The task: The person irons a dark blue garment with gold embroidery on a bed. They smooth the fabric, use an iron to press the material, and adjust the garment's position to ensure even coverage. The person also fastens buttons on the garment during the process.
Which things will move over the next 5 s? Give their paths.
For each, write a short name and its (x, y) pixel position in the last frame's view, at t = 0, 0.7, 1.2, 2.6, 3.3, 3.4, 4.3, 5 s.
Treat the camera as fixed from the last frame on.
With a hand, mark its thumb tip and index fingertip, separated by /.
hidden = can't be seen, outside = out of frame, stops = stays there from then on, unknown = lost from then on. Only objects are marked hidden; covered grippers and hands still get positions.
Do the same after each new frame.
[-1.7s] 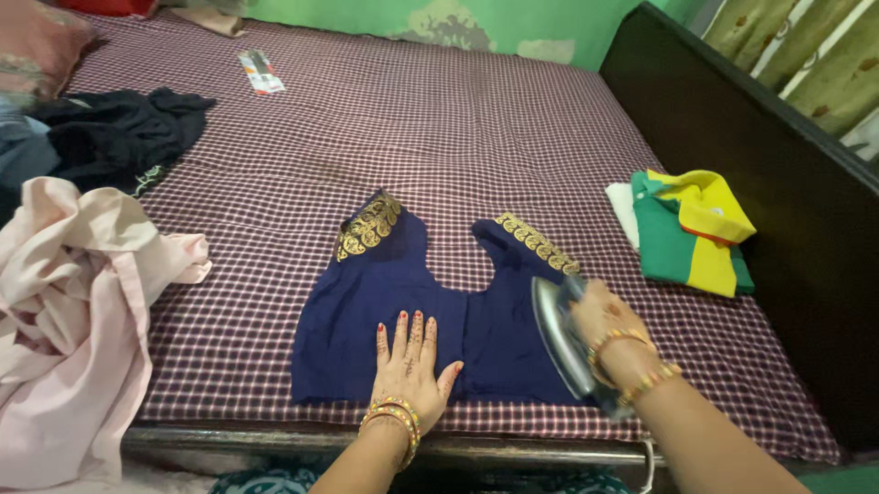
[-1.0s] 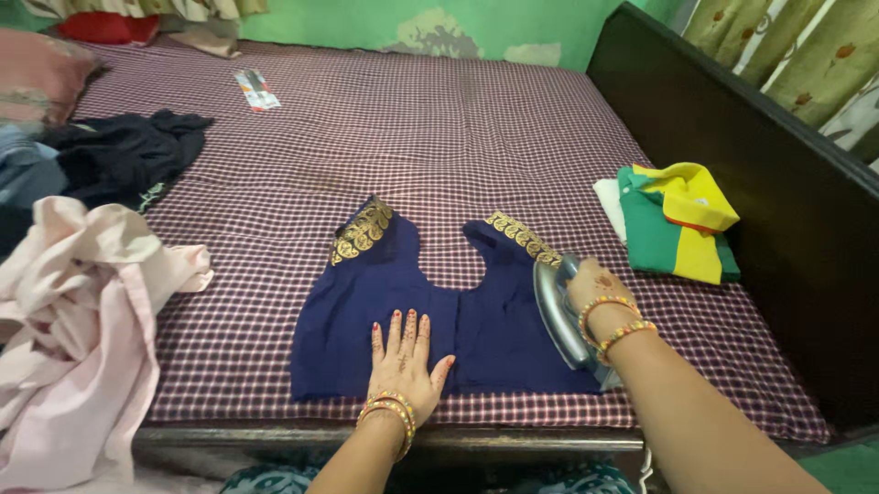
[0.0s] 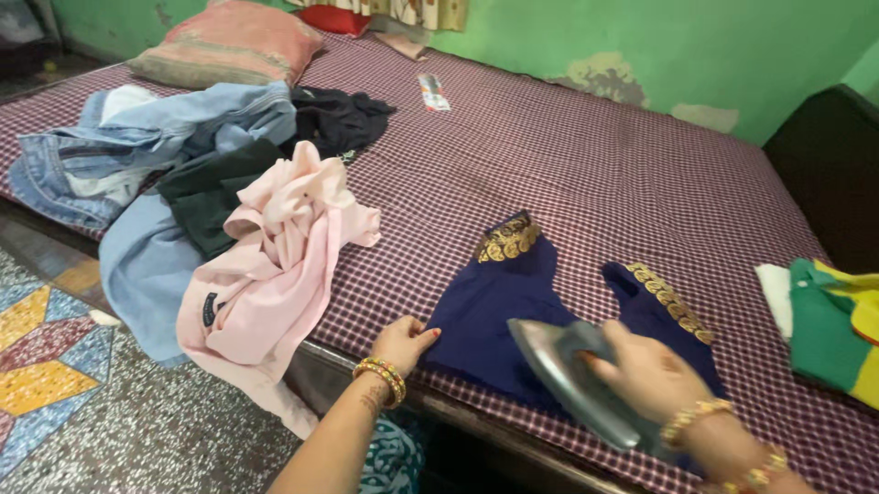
grey and silver clothes iron: (582, 384) (494, 336) (497, 313) (527, 376) (656, 440) (648, 432) (654, 446) (704, 461)
right hand: (590, 361)/(603, 347) (487, 300)/(507, 296) (495, 274)/(516, 278) (541, 314)/(534, 341) (654, 395)/(683, 392) (647, 387)/(680, 395) (668, 406)/(692, 413) (707, 410)/(736, 412)

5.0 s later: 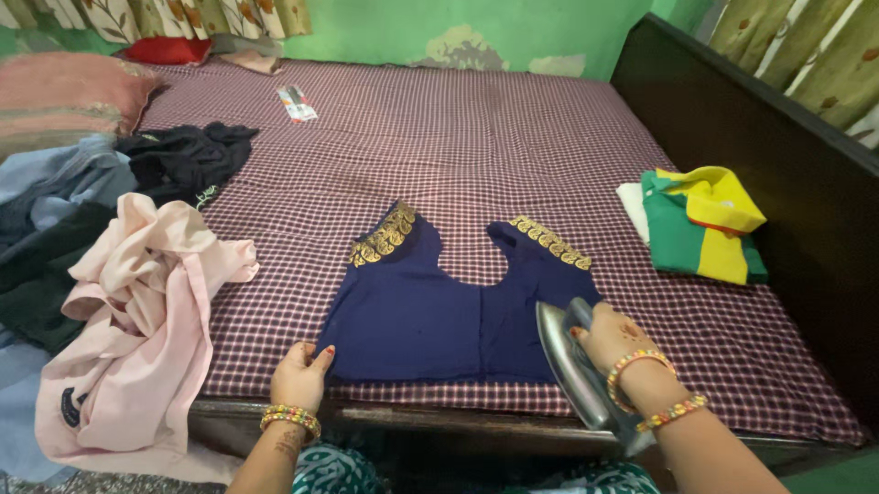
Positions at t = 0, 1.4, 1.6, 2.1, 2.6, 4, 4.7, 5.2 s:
grey and silver clothes iron: (584, 373) (574, 333) (597, 359) (567, 353) (419, 339) (390, 361) (389, 380) (412, 339)
left hand: (332, 348)/(319, 357) (324, 350)/(314, 357) (324, 350)/(313, 355) (327, 353)/(307, 347) (327, 361)/(311, 345) (306, 351)/(290, 337) (302, 352)/(288, 334) (324, 357)/(313, 320)
right hand: (573, 330)/(598, 322) (574, 292)/(594, 289) (595, 317)/(618, 314) (562, 324)/(590, 319) (404, 310)/(423, 298) (379, 343)/(390, 323) (380, 362)/(391, 342) (402, 312)/(415, 298)

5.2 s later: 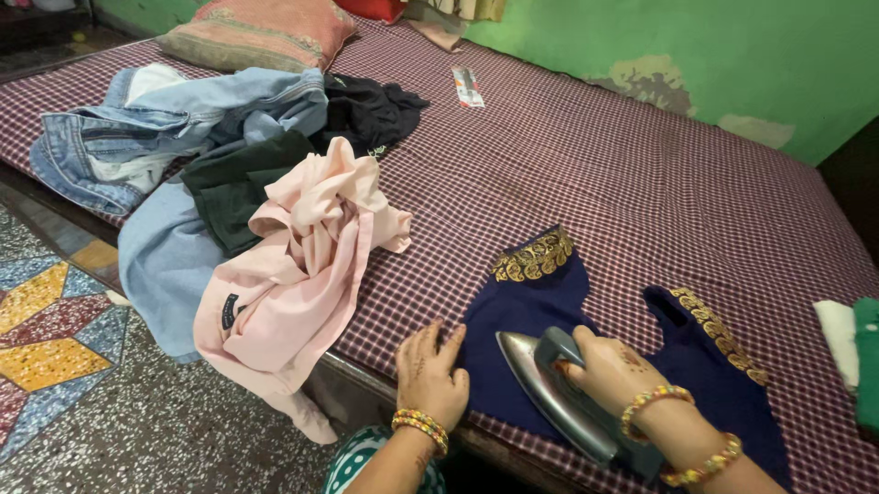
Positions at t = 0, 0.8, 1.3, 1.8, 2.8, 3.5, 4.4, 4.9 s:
grey and silver clothes iron: (564, 398) (532, 353) (539, 426) (684, 460) (720, 488) (724, 461) outside outside
right hand: (566, 365)/(579, 353) (528, 315)/(550, 304) (540, 390)/(559, 378) (684, 412)/(716, 419) (742, 444)/(770, 455) (749, 417)/(769, 427) outside outside

